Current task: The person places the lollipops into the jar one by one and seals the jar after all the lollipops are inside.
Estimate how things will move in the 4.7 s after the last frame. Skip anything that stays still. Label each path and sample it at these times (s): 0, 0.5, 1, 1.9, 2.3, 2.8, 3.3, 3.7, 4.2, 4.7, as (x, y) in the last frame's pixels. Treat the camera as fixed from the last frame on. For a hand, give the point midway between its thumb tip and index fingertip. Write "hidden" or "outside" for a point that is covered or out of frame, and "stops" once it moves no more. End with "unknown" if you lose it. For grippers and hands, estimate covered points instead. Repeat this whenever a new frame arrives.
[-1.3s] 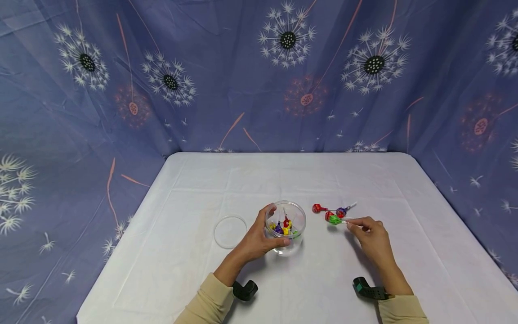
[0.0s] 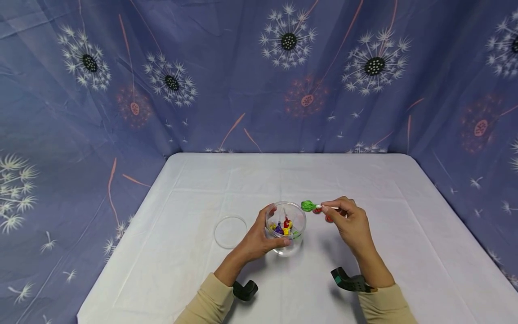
green lollipop: (309, 206) (295, 209) (286, 214) (286, 220) (292, 230) stops
right hand: (327, 206) (312, 206) (299, 208) (291, 213) (289, 214) (303, 205) (327, 201) (342, 203) (353, 208) (353, 216)

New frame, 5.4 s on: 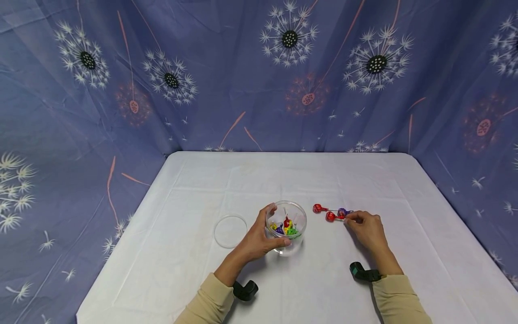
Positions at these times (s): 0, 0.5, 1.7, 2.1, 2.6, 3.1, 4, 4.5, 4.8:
red lollipop: (331, 217) (331, 217) (322, 205) (313, 202) (300, 204) (287, 209) (281, 215) (279, 224) (280, 224)
right hand: (353, 220) (352, 222) (341, 207) (334, 204) (320, 203) (303, 204) (286, 206) (284, 207) (289, 205)

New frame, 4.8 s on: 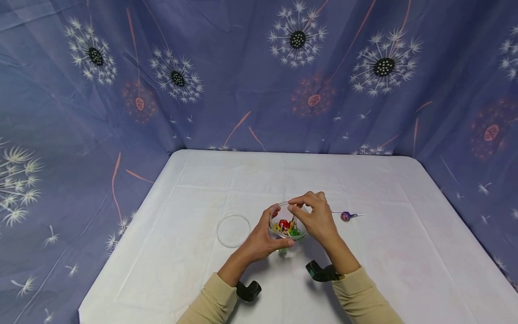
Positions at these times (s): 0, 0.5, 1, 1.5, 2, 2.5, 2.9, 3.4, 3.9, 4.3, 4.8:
purple lollipop: (346, 216) (346, 216) (346, 216) (346, 216) (346, 216) (348, 216) (346, 213) (341, 211) (332, 205) (319, 203) (300, 206)
right hand: (294, 206) (323, 198) (355, 199) (364, 208) (363, 213) (363, 217) (363, 217) (357, 213) (347, 207) (335, 204) (317, 205)

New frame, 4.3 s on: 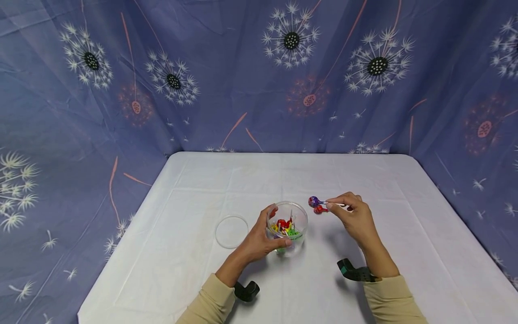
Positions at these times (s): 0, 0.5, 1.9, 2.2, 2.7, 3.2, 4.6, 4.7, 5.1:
purple lollipop: (315, 202) (295, 205) (278, 222) (279, 225) (280, 227) stops
right hand: (331, 203) (313, 204) (289, 218) (287, 220) (285, 223) (295, 211) (339, 203) (339, 205) (337, 207)

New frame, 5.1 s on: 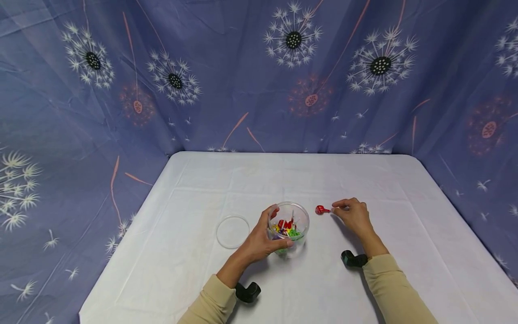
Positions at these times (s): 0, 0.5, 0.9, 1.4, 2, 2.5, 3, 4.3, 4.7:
red lollipop: (321, 210) (322, 209) (323, 210) (321, 208) (319, 203) (313, 199) (300, 204) (288, 224) (287, 224)
right hand: (339, 208) (339, 212) (339, 213) (339, 213) (336, 204) (332, 199) (319, 201) (294, 216) (292, 216)

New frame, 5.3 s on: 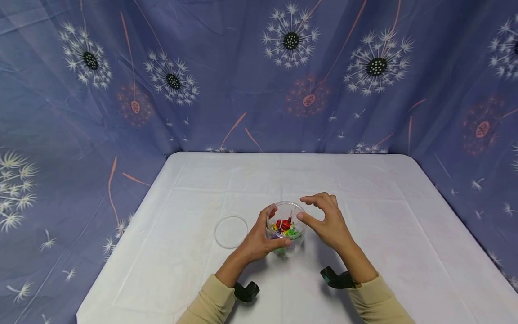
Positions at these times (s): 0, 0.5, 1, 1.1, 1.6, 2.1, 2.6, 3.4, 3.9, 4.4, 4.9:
clear round jar lid: (231, 232) (231, 232) (231, 232) (231, 232) (231, 232) (231, 232) (231, 232) (232, 230) (232, 231) (230, 229) (235, 223)
left hand: (287, 223) (288, 223) (288, 223) (288, 222) (275, 222) (246, 222) (235, 229) (232, 232) (232, 233) (231, 229) (235, 223)
right hand: (304, 209) (307, 222) (301, 224) stops

